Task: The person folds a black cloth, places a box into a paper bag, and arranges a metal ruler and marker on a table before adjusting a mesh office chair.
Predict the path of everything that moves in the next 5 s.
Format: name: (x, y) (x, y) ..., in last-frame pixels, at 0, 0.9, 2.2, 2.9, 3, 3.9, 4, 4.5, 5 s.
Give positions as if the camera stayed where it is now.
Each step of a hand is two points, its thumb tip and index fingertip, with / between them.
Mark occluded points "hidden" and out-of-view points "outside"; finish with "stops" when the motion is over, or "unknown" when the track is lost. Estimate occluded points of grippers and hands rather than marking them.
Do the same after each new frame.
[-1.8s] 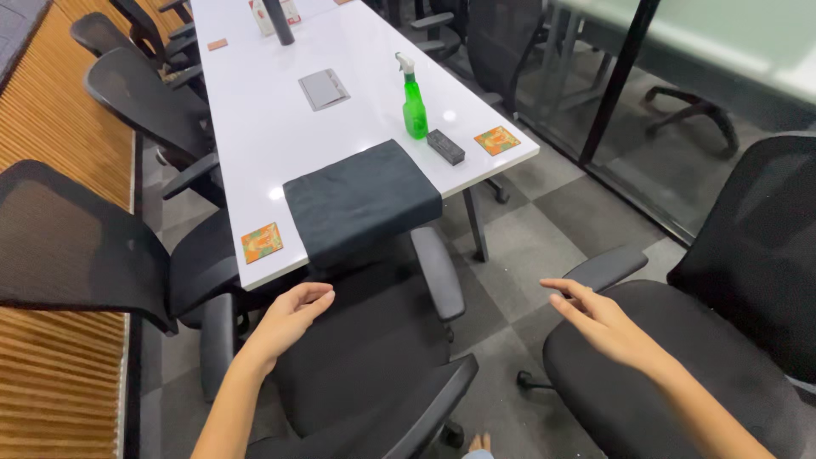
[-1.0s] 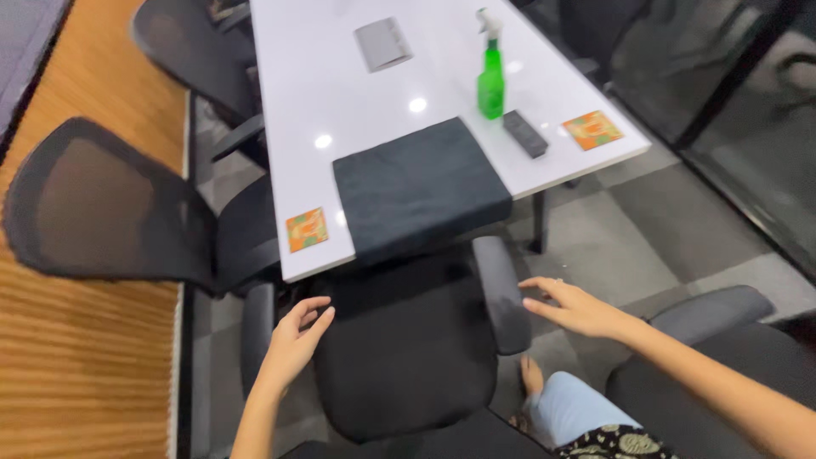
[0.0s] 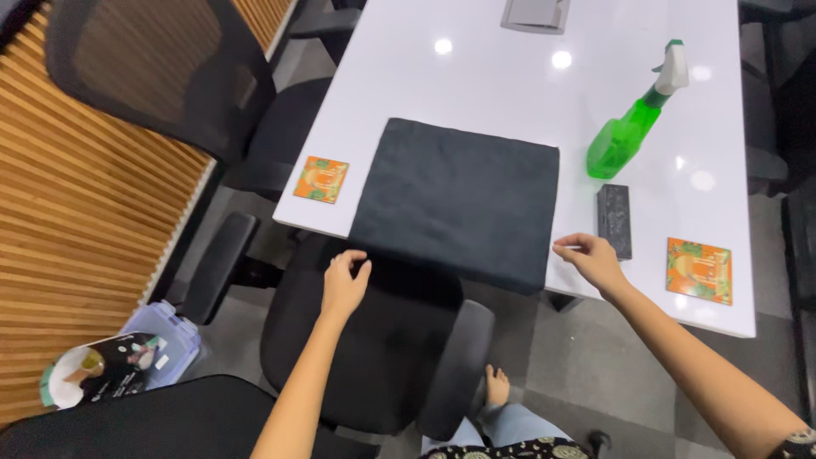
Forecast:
black cloth: (456, 203) (443, 191) (466, 196) (471, 202) (462, 206) stops
small black rectangular box: (615, 221) (615, 221) (615, 221) (615, 221) (615, 221) (639, 204) (639, 205) (642, 204) (645, 209)
orange patterned coaster: (699, 270) (699, 270) (699, 270) (699, 270) (699, 270) (699, 270) (699, 270) (699, 270) (681, 233)
left hand: (367, 264)/(362, 257) (351, 276)/(341, 267) (429, 218)/(409, 200) (428, 232)/(406, 212) (428, 232)/(408, 211) (524, 256)/(502, 218) stops
right hand: (557, 250)/(559, 247) (533, 296)/(533, 276) (509, 271)/(513, 230) (509, 275)/(510, 241) (522, 252)/(528, 227) (622, 263)/(621, 232) (622, 264)/(622, 231) (610, 256)/(640, 227) (648, 269)/(674, 240)

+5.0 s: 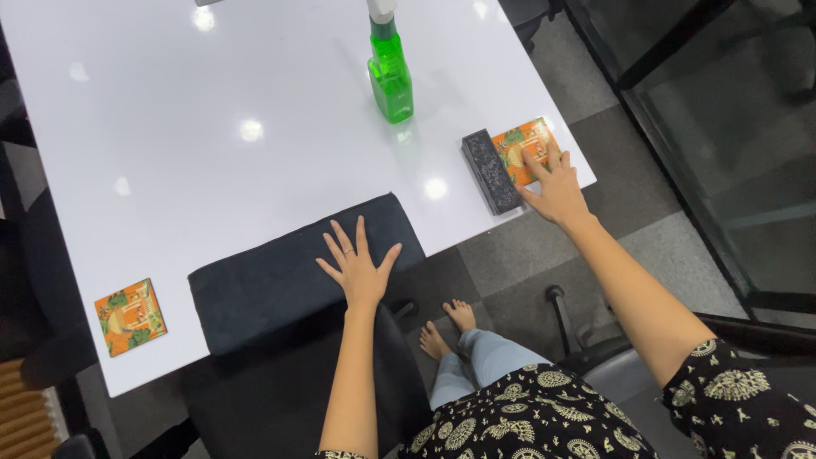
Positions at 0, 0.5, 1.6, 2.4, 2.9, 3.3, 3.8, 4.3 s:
green spray bottle: (390, 75) (390, 75) (411, 104) (441, 182) (446, 178) (468, 178) (468, 178) hidden
left hand: (400, 248)/(358, 218) (400, 247)/(359, 219) (400, 245)/(361, 212) (399, 239)/(357, 208) (394, 246)/(356, 212) (347, 266)/(294, 251) outside outside
right hand: (516, 189)/(525, 149) (510, 186)/(537, 128) (408, 101)/(433, 62) (437, 191)/(461, 163) (440, 190)/(470, 132) (428, 275)/(468, 225) (314, 401)/(295, 374) (310, 402)/(301, 375)

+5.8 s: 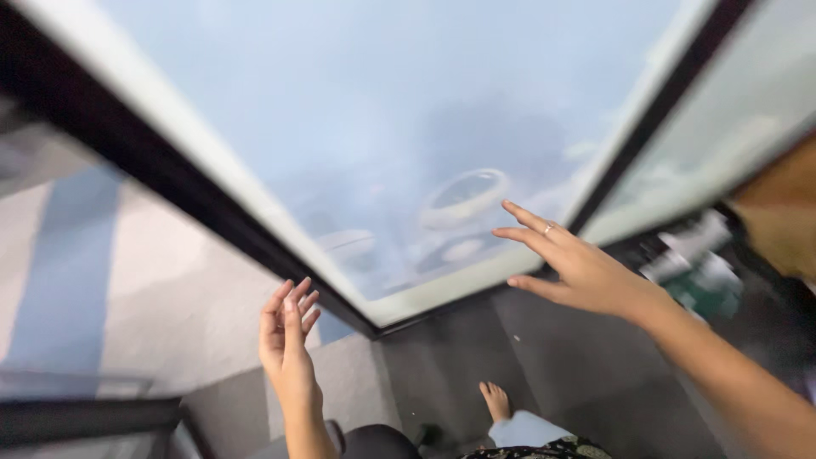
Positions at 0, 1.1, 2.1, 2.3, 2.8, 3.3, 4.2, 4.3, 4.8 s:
left hand: (286, 303)/(288, 284) outside outside outside outside outside outside outside outside
right hand: (514, 284)/(497, 232) (166, 280)/(129, 252) (58, 223)/(55, 195) (55, 230)/(54, 202) (37, 160)/(54, 150) (29, 118)/(43, 126) outside outside outside

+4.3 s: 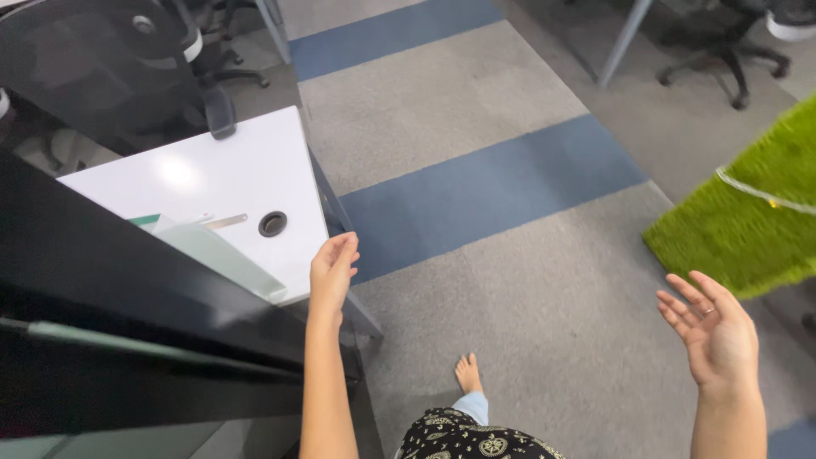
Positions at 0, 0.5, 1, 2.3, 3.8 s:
paper bag with cord handles: hidden (170, 232) (170, 232) (170, 232) outside
metal ruler: (217, 223) (217, 223) (217, 223) (75, 298) outside
left hand: (353, 239)/(355, 237) (341, 160)/(341, 165) (293, 157)/(295, 165) (111, 303)/(118, 307) outside
right hand: (710, 283)/(694, 277) (559, 92)/(552, 101) (412, 41)/(407, 52) (150, 289)/(129, 287) (46, 293)/outside

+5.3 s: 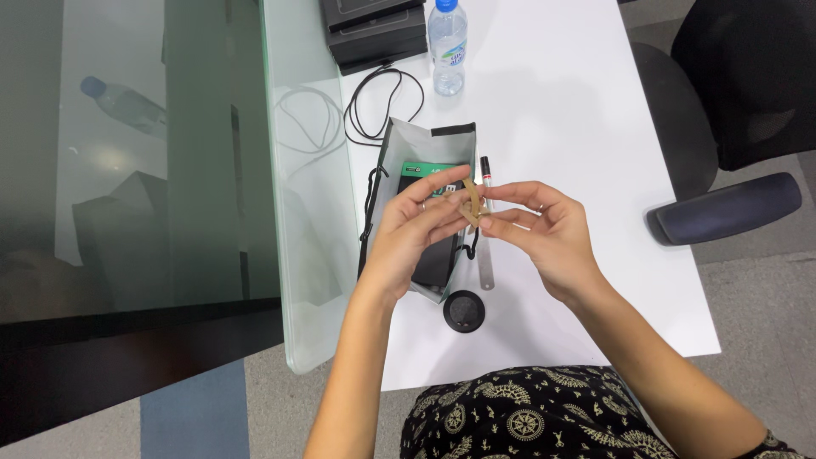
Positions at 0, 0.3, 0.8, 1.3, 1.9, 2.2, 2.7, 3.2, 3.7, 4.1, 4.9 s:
paper bag with cord handles: (423, 210) (423, 210) (413, 216) (403, 206) (339, 242) (309, 321) outside outside outside outside outside
small tan wooden piece: (471, 204) (538, 187) (548, 216) (548, 216) hidden hidden hidden hidden hidden hidden hidden
left hand: (454, 195)/(466, 171) (400, 188)/(398, 167) (369, 173)/(364, 170) (369, 162)/(359, 193) (211, 161)/(249, 173) (164, 268)/(208, 257) outside outside outside outside outside
right hand: (491, 227)/(492, 197) (542, 193)/(546, 181) (486, 210)/(479, 202) (469, 200)/(473, 218) (424, 165)/(400, 194) (357, 211)/(337, 239) (267, 298)/(281, 349) outside outside outside outside

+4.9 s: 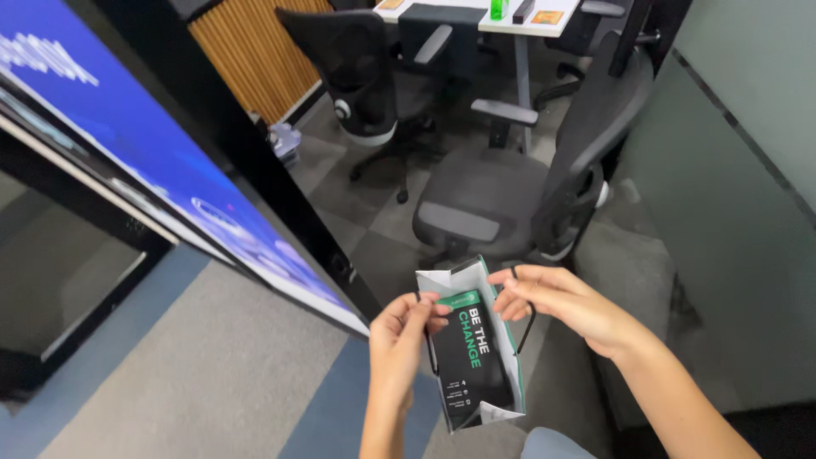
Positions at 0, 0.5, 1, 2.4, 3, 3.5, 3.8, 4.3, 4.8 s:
paper bag with cord handles: (469, 347) (406, 256) (410, 140) (423, 102) (455, 95) (487, 61) (499, 55) (532, 19) outside
left hand: (423, 299)/(436, 297) (359, 197)/(375, 206) (354, 98)/(371, 108) (390, 74)/(397, 81) (431, 68)/(437, 74) (473, 42)/(472, 52) (518, 5)/(507, 26) outside outside
right hand: (513, 281)/(488, 281) (429, 214)/(423, 222) (463, 122)/(455, 134) (478, 80)/(478, 89) (510, 59)/(504, 72) (541, 24)/(537, 38) (563, 10)/(558, 27) outside outside

